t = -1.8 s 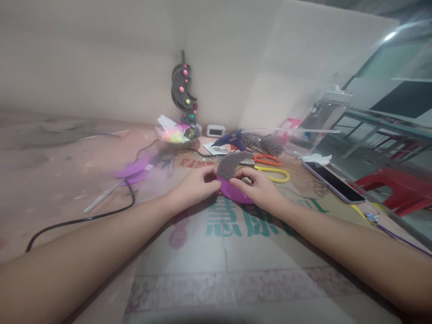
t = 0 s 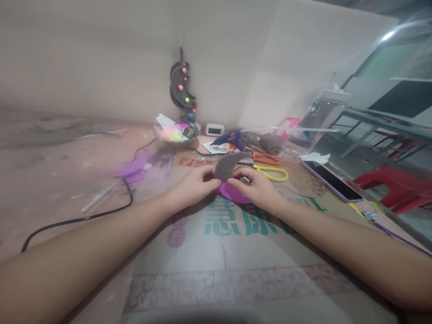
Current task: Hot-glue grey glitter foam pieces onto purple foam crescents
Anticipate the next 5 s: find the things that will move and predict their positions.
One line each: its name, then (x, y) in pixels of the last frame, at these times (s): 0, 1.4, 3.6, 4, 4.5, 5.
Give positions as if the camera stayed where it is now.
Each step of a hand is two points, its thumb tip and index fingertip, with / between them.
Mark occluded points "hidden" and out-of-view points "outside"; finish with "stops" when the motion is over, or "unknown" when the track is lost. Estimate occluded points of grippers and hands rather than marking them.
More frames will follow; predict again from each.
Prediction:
pink thread snips: hidden hidden hidden (249, 169) (236, 191) (232, 187)
left hand: (218, 184)/(226, 182) (217, 185)/(222, 186) (221, 177)/(214, 181) (220, 172)/(212, 180) (221, 172)/(214, 177) (220, 173)/(213, 177)

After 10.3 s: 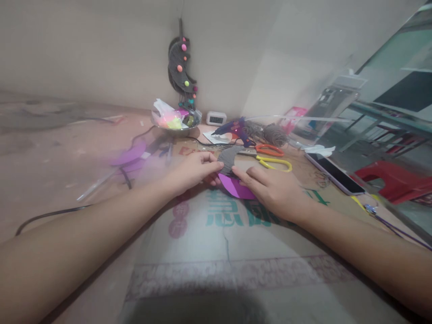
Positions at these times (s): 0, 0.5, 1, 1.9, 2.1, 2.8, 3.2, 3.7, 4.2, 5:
purple and grey foam crescent: (227, 174) (227, 174) (227, 175) (227, 176) (227, 176) (226, 165) (227, 163) (228, 167) (232, 167) (234, 169)
pink thread snips: (236, 178) (235, 179) (235, 179) (235, 180) (235, 180) (231, 206) (229, 211) (237, 209) stops
left hand: (225, 165)/(217, 169) (225, 166)/(217, 168) (226, 167)/(218, 169) (226, 167)/(219, 170) (227, 167)/(218, 171) (224, 160)/(217, 164) (223, 158)/(217, 161) (223, 161)/(222, 161) (226, 162)/(223, 162) (233, 165)/(227, 165)
right hand: (252, 184)/(235, 171) (251, 184)/(234, 171) (251, 184)/(233, 172) (251, 185)/(230, 172) (251, 185)/(231, 174) (237, 205)/(240, 195) (241, 213)/(236, 205) (244, 172)/(240, 168) (246, 170)/(244, 175) (244, 173)/(243, 178)

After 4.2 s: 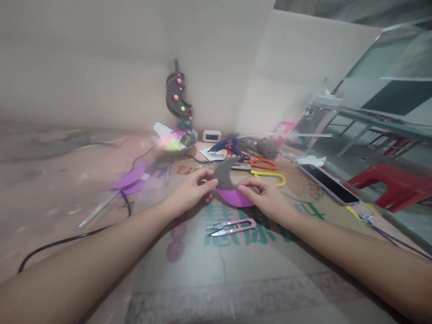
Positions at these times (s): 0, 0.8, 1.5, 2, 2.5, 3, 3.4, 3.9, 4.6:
purple and grey foam crescent: (226, 186) (228, 189) (224, 186) (226, 183) (223, 179) (223, 181) (222, 183) (219, 181) (217, 180)
blue hot glue gun: (227, 145) (227, 145) (227, 145) (227, 145) (227, 145) (227, 146) (232, 136) (259, 171) (253, 188)
left hand: (220, 182)/(218, 181) (226, 185)/(221, 185) (222, 183)/(219, 189) (217, 177)/(213, 186) (214, 170)/(213, 179) (216, 173)/(213, 182) (216, 174)/(211, 183) (213, 173)/(210, 180) (212, 172)/(211, 173)
right hand: (239, 189)/(238, 194) (238, 192)/(237, 197) (242, 192)/(236, 185) (234, 191)/(236, 198) (253, 167)/(251, 164) (227, 158)/(230, 154) (231, 149)/(234, 151) (249, 180)/(247, 185) (243, 198)/(246, 197)

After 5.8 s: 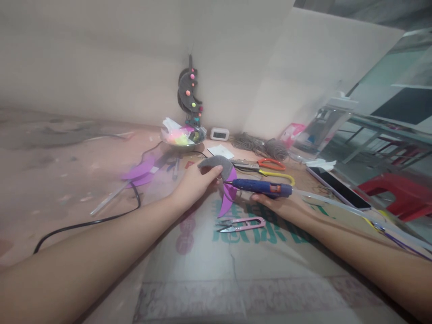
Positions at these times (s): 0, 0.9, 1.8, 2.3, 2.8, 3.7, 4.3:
blue hot glue gun: (262, 187) (261, 187) (265, 184) (267, 182) (268, 180) (268, 177) (286, 151)
right hand: (250, 195)/(258, 196) (250, 195)/(257, 196) (254, 192)/(257, 189) (254, 188)/(254, 184) (255, 187)/(257, 183) (256, 182)/(257, 178) (279, 154)/(268, 170)

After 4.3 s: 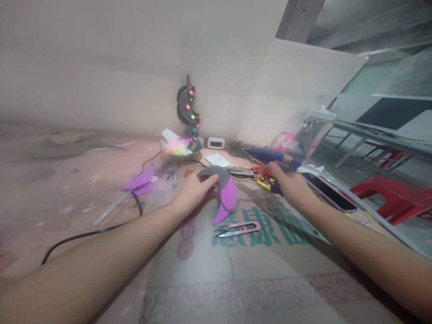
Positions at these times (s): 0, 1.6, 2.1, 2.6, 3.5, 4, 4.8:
blue hot glue gun: (275, 160) (231, 152) stops
left hand: (221, 176)/(220, 179) (221, 178)/(219, 181) (221, 178)/(219, 182) (219, 173)/(217, 179) (217, 176)/(214, 182) (218, 178)/(216, 184) (220, 180)/(216, 190)

